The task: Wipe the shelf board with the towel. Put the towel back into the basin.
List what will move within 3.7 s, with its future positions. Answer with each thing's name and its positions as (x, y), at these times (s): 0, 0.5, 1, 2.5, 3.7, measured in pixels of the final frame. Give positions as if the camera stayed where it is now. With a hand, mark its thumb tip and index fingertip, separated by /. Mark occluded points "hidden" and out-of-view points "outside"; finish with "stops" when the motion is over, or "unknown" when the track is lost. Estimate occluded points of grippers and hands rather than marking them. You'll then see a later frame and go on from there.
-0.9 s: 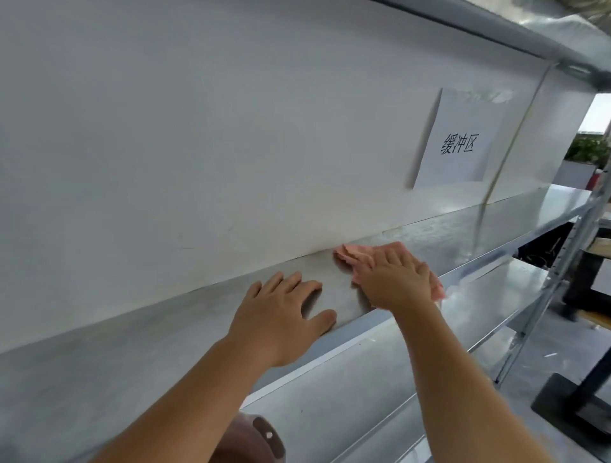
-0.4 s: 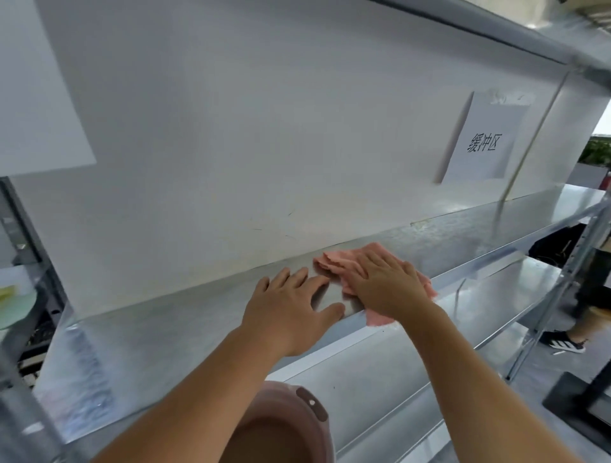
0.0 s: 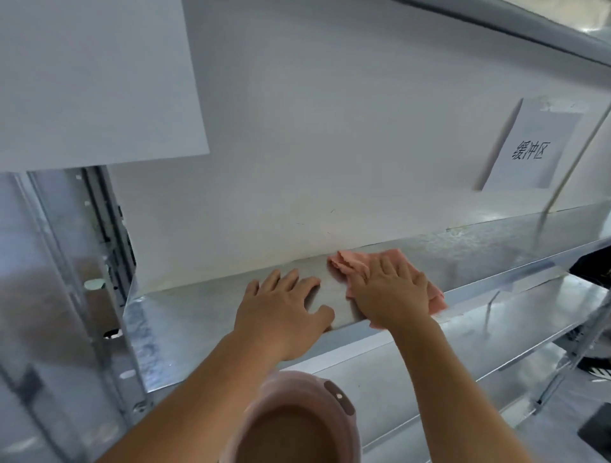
pink towel: (387, 284) (343, 304) (318, 298) (335, 306) (357, 302)
left hand: (327, 304)/(319, 275) (285, 301)/(282, 276) (283, 297)/(270, 279) (275, 303)/(266, 279) (344, 298)/(340, 241)
right hand: (355, 272)/(369, 257) (300, 287)/(332, 276) (293, 293)/(270, 270) (301, 298)/(291, 269) (373, 277)/(355, 260)

